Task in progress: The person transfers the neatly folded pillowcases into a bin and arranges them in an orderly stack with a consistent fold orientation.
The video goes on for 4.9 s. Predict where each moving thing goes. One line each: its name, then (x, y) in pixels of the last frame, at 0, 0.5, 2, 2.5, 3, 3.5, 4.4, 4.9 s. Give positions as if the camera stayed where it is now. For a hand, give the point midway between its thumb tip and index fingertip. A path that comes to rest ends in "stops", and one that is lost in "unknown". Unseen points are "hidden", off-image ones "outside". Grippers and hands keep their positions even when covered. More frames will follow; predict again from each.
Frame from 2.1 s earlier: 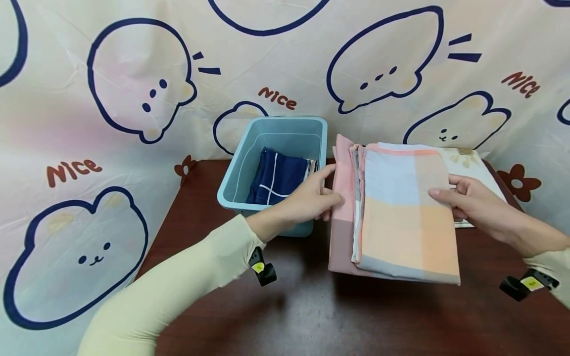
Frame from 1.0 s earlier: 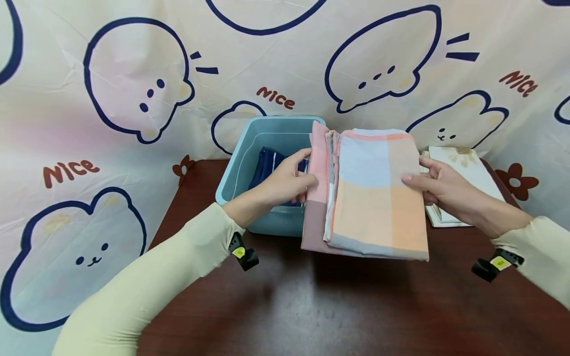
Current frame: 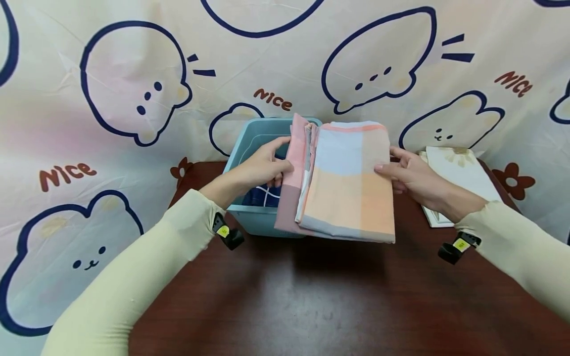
folded pink and orange plaid pillowcases: (338, 179) (327, 173) (285, 155) (274, 152) (270, 151) (272, 161) (276, 168) (275, 170)
left hand: (288, 150) (282, 144) (245, 128) (236, 122) (236, 121) (243, 131) (249, 144) (249, 147)
right hand: (367, 156) (356, 150) (313, 136) (300, 132) (295, 134) (295, 143) (293, 149) (288, 148)

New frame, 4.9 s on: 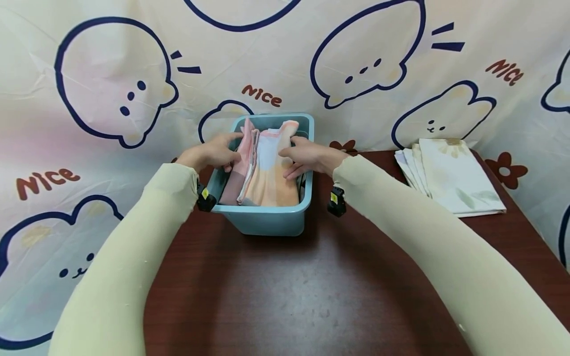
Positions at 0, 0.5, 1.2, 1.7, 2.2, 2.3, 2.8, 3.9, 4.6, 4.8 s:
folded pink and orange plaid pillowcases: (265, 168) (266, 169) (266, 169) (273, 179) stops
left hand: (238, 146) (240, 148) (240, 148) (242, 150) (245, 152) (247, 153) (249, 157) (258, 163) (262, 173) (264, 177)
right hand: (277, 146) (277, 146) (277, 146) (276, 148) (273, 151) (273, 150) (276, 146) (305, 161) (326, 175) (329, 181)

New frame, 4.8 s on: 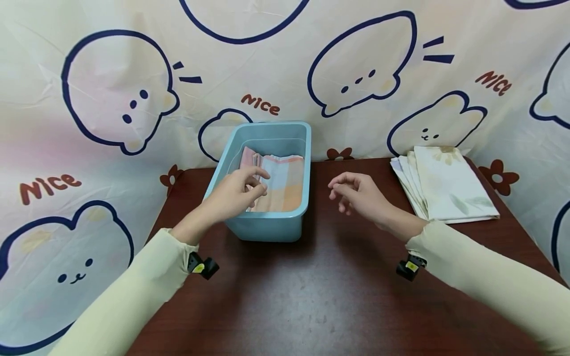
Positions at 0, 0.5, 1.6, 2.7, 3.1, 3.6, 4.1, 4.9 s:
left hand: (263, 182) (266, 189) (292, 198) (326, 200) (342, 207) (351, 222) (349, 228) (342, 227)
right hand: (326, 186) (333, 196) (354, 204) (368, 202) (372, 203) (380, 205) (390, 207) (407, 204)

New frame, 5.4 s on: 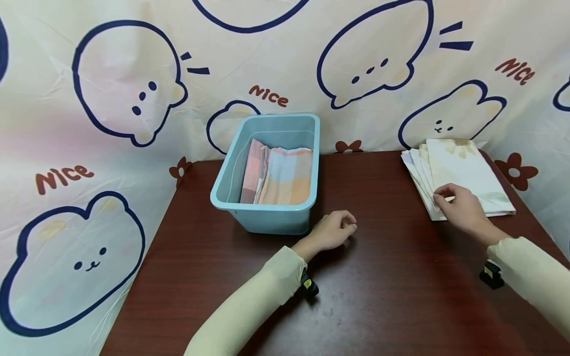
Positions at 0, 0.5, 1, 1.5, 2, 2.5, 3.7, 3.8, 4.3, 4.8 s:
folded white floral pillowcases: (458, 177) (457, 177) (454, 180) (440, 188) (425, 196) (410, 206) (409, 217) (408, 218) (407, 224) (410, 226)
left hand: (351, 225) (359, 227) (364, 227) (367, 227) (366, 227) (365, 229) (363, 218) (361, 218) (359, 218) (370, 221)
right hand: (428, 195) (430, 207) (432, 209) (417, 221) (403, 233) (390, 247) (432, 209) (430, 210) (426, 225) (431, 228)

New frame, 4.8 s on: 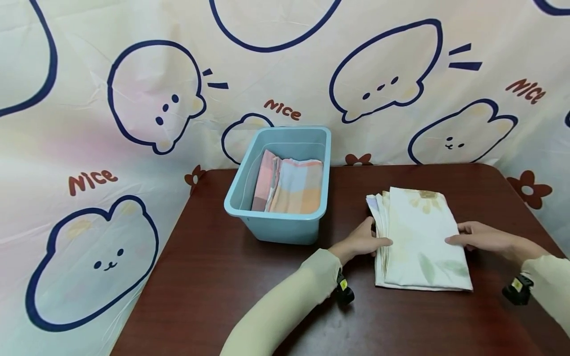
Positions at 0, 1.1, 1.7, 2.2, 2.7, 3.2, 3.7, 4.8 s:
folded white floral pillowcases: (419, 238) (419, 239) (418, 239) (418, 238) (421, 238) (420, 235) (421, 233) (425, 225)
left hand: (379, 232) (376, 229) (372, 228) (373, 227) (377, 228) (378, 225) (380, 222) (382, 213)
right hand: (441, 242) (437, 234) (438, 234) (436, 232) (439, 230) (439, 228) (439, 224) (443, 212)

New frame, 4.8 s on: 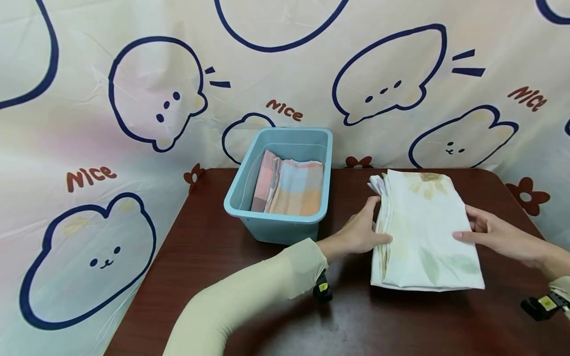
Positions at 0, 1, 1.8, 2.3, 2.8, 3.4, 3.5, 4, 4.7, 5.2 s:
folded white floral pillowcases: (425, 229) (423, 223) (413, 215) (404, 205) (392, 202) (376, 193) (373, 191) (357, 183) (336, 176) (325, 173)
left hand: (383, 216) (380, 206) (371, 197) (361, 187) (351, 184) (335, 175) (331, 173) (317, 164) (300, 156) (288, 153)
right hand: (443, 217) (441, 208) (434, 198) (427, 188) (415, 184) (399, 176) (397, 174) (384, 168) (364, 163) (353, 159)

